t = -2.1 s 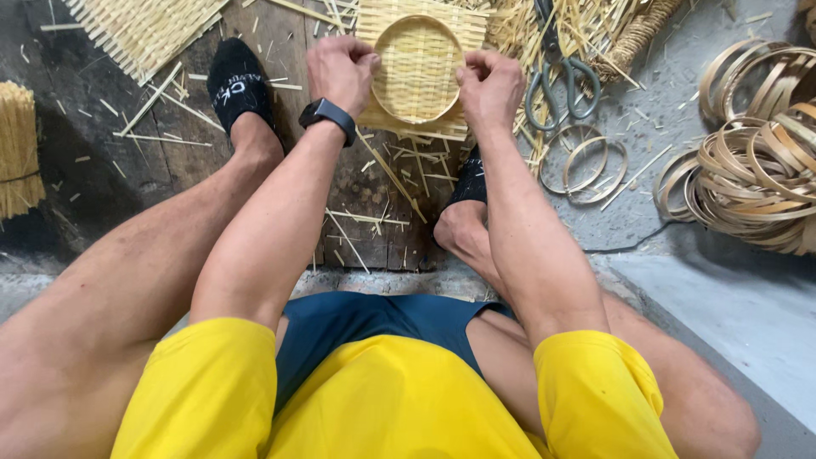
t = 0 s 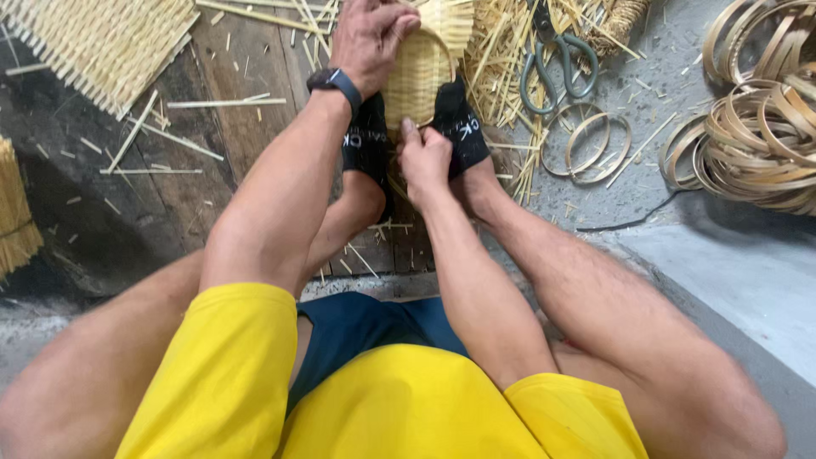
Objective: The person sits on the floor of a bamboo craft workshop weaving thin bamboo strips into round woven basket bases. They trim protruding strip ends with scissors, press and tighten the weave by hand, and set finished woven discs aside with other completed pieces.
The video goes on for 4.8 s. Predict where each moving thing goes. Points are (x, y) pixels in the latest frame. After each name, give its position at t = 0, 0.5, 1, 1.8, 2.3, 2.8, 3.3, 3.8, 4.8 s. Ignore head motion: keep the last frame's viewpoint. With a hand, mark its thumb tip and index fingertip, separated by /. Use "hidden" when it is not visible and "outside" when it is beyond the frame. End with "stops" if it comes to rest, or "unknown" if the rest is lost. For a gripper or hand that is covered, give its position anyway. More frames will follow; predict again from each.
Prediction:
large metal scissors: (552, 46) (552, 46) (552, 46) (552, 46) (559, 32) (582, 131) outside (499, 75) (552, 68)
woven bamboo mat: (418, 70) (415, 70) (411, 66) (408, 70) (443, 93) (445, 66) (451, 76) (455, 78) (402, 31)
grey stone block: hidden hidden hidden hidden (432, 69) (424, 63) (426, 66) (445, 54) (454, 52)
round wooden disc: hidden hidden hidden hidden (430, 92) (414, 60) (413, 62) (432, 55) (443, 55)
left hand: (423, 10)/(418, 6) (423, 4)/(413, 10) outside (398, 27)/outside (393, 119)/(407, 102) (428, 92)/(415, 35) (437, 96)/(424, 37) (446, 94)/(452, 41) (495, 75)/(482, 20)
right hand: (401, 105)/(400, 132) (444, 42)/(448, 62) outside/(443, 8) outside (548, 86)/(575, 59) (576, 142)/(569, 128) (548, 42)/(569, 44) (499, 101)/(529, 83) (533, 105)/(515, 109)

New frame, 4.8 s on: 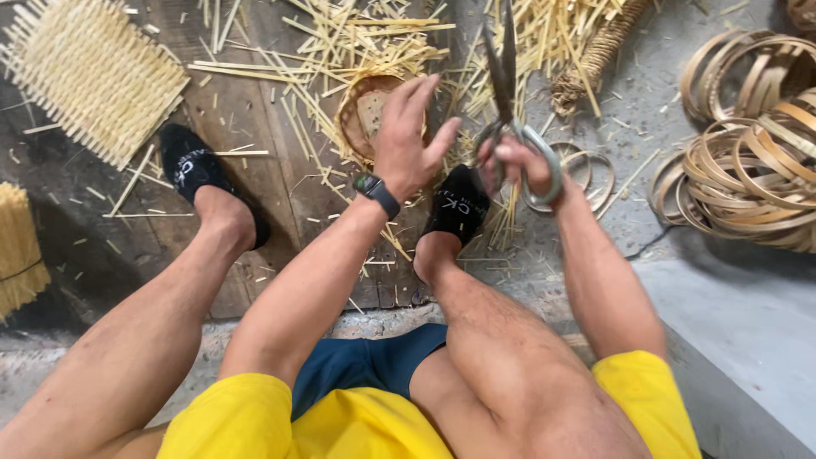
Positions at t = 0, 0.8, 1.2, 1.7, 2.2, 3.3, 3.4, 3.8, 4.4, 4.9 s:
large metal scissors: (507, 121) (503, 149) (463, 113) (455, 109) (461, 107) (453, 98) (450, 101) (452, 105) (457, 112) (512, 83)
woven bamboo mat: (363, 92) (363, 92) (393, 92) (395, 86) (390, 84) (391, 76) (399, 84) (417, 116) (401, 131) (389, 126)
grey stone block: (375, 115) (375, 115) (402, 124) (398, 125) (384, 121) (383, 117) (387, 118) (390, 122) (385, 127) (385, 136)
round wooden disc: (377, 117) (377, 117) (397, 122) (392, 122) (385, 121) (388, 116) (391, 119) (390, 122) (381, 121) (387, 128)
left hand: (456, 127)/(438, 79) (410, 37)/(382, 11) (411, 145)/(378, 88) (392, 150)/(396, 100) (387, 155)/(400, 112) (390, 146)/(372, 84) (383, 146)/(378, 85) (369, 151)/(394, 96) (372, 148)/(406, 117) (366, 88)/(363, 80)
right hand: (498, 153)/(486, 155) (488, 186)/(490, 181) (469, 138)/(501, 118) (478, 120)/(501, 116) (495, 106)/(503, 109) (478, 112)/(497, 105) (477, 111)/(496, 106) (475, 117)/(495, 105) (487, 113)/(497, 117) (494, 118)/(523, 93)

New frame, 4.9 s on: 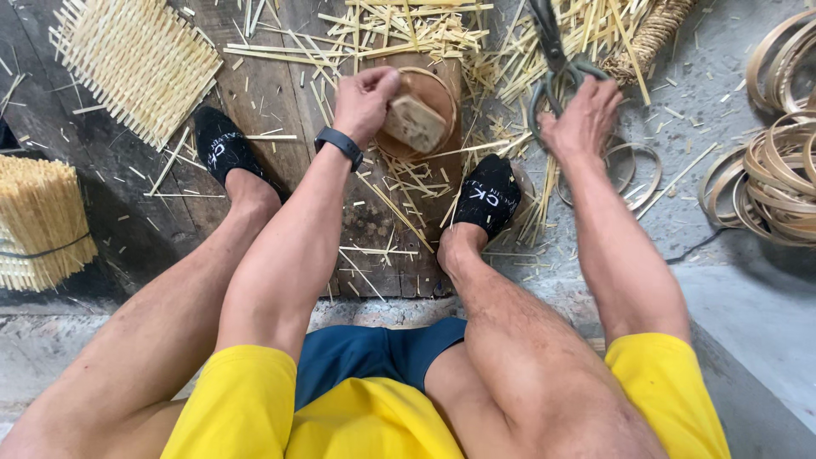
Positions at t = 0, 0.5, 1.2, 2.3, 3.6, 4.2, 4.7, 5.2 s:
woven bamboo mat: (421, 112) (433, 139) (425, 122) (428, 96) outside outside outside hidden
bamboo ring: (416, 112) (433, 139) (425, 120) (428, 96) outside outside outside hidden
grey stone block: (416, 122) (435, 153) (425, 116) (431, 127) (478, 102) hidden hidden hidden
round wooden disc: (418, 113) (434, 142) (425, 120) (431, 104) (444, 90) (403, 93) stops
woven bamboo mat: (136, 64) (136, 64) (136, 64) (136, 64) (136, 64) (136, 64) (100, 13) outside
left hand: (398, 71)/(395, 63) (422, 100)/(421, 88) (405, 138)/(411, 139) (414, 89)/(416, 76) (416, 42)/(421, 86) (187, 54)/outside (179, 77)/(173, 70) (297, 63)/(302, 48)
right hand: (534, 105)/(568, 78) (466, 120)/(465, 116) (455, 134)/(461, 138) (417, 140)/(445, 120) (465, 113)/(468, 86) (440, 113)/(432, 117) (459, 125)/(451, 125) (483, 92)/(462, 93)

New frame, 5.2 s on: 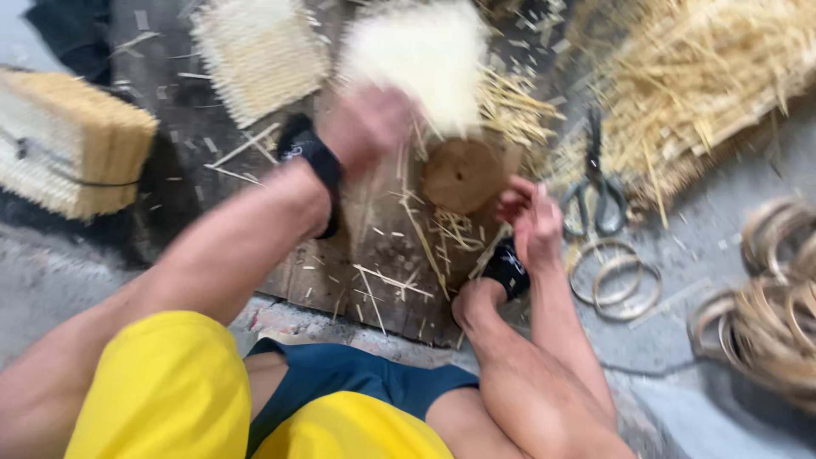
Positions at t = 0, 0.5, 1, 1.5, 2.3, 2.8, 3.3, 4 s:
woven bamboo mat: (414, 66) (466, 181) (469, 190) (475, 184) stops
bamboo ring: (626, 288) (626, 288) (626, 288) (625, 306) (569, 369) (516, 329) (492, 183) (474, 231)
left hand: (401, 122)/(411, 113) (432, 178)/(415, 159) (422, 181)/(415, 172) (390, 151)/(370, 118) (521, 246)/(530, 244) (482, 152)/(460, 224) (418, 90)/(448, 111) (469, 126)/(443, 159)
right hand: (535, 191)/(515, 185) (487, 192)/(499, 191) (507, 200)/(522, 192) (581, 315)/(593, 314) (548, 279)/(567, 267) (480, 242)/(501, 237) (606, 160)/(550, 170) (557, 155)/(568, 215)

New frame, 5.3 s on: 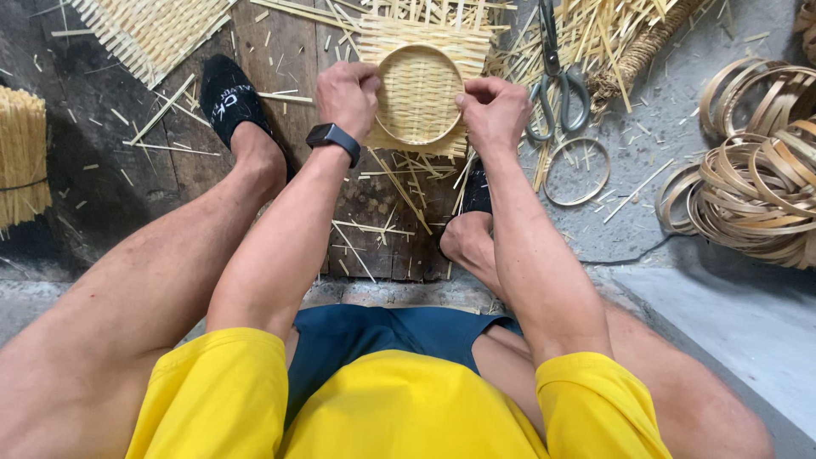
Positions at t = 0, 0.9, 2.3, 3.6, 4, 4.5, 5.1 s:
large metal scissors: (553, 74) (553, 74) (553, 74) (553, 74) (553, 74) (553, 67) (545, 91)
grey stone block: hidden hidden hidden hidden hidden (413, 72) (435, 85)
woven bamboo mat: (421, 84) (421, 84) (434, 85) (409, 90) (434, 57) (445, 71) (452, 54)
bamboo ring: (418, 94) (420, 96) (426, 99) (409, 93) (435, 55) (418, 71) (431, 81)
left hand: (372, 78)/(376, 68) (373, 74)/(377, 71) (441, 45)/(439, 44) (387, 53)/(390, 58) (419, 51)/(405, 18) (401, 107)/(387, 68) (436, 122)/(463, 84)
right hand: (463, 96)/(467, 84) (464, 91)/(467, 86) (459, 112)/(447, 117) (398, 32)/(412, 50) (690, 56)/(700, 55) (538, 118)/(571, 87) (514, 122)/(526, 132)

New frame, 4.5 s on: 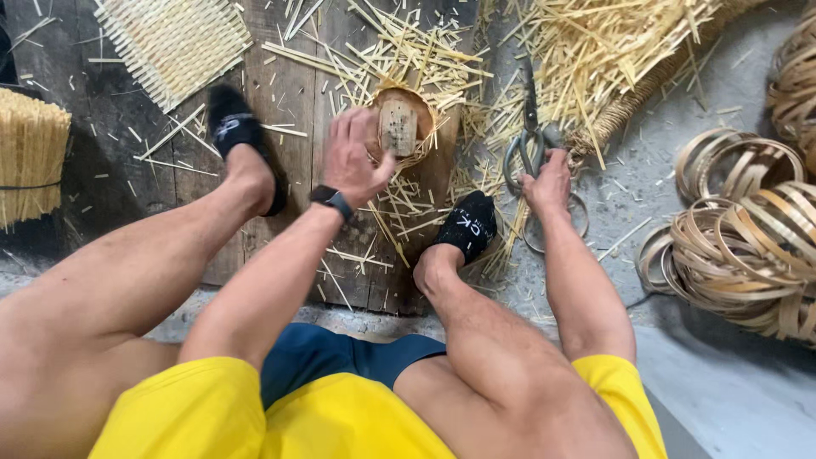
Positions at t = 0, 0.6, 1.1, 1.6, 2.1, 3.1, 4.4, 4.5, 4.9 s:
large metal scissors: (532, 130) (513, 152) (483, 183) (497, 176) (489, 184) (491, 149) (485, 148) (487, 152) (482, 145)
grey stone block: (398, 125) (418, 138) (420, 150) (415, 139) stops
round wooden disc: (403, 124) (415, 133) (416, 142) (417, 134) stops
woven bamboo mat: (423, 128) (431, 116) (438, 133) (441, 138) (443, 138) (428, 111) (434, 119) (430, 111) (422, 110)
bamboo ring: (403, 125) (415, 134) (416, 143) (417, 134) stops
left hand: (386, 155)/(374, 120) (419, 170)/(443, 140) (393, 172)/(430, 160) (423, 173)/(417, 123) (427, 168)/(416, 127) (431, 161)/(422, 118) (436, 163)/(411, 114) (435, 162)/(402, 113) (425, 164)/(411, 114)
right hand: (519, 174)/(550, 148) (486, 177)/(499, 187) (462, 203)/(469, 220) (475, 193)/(498, 204) (470, 206)/(482, 220) (501, 169)/(526, 165) (501, 167)/(517, 161) (518, 166)/(524, 166) (515, 158)/(520, 162)

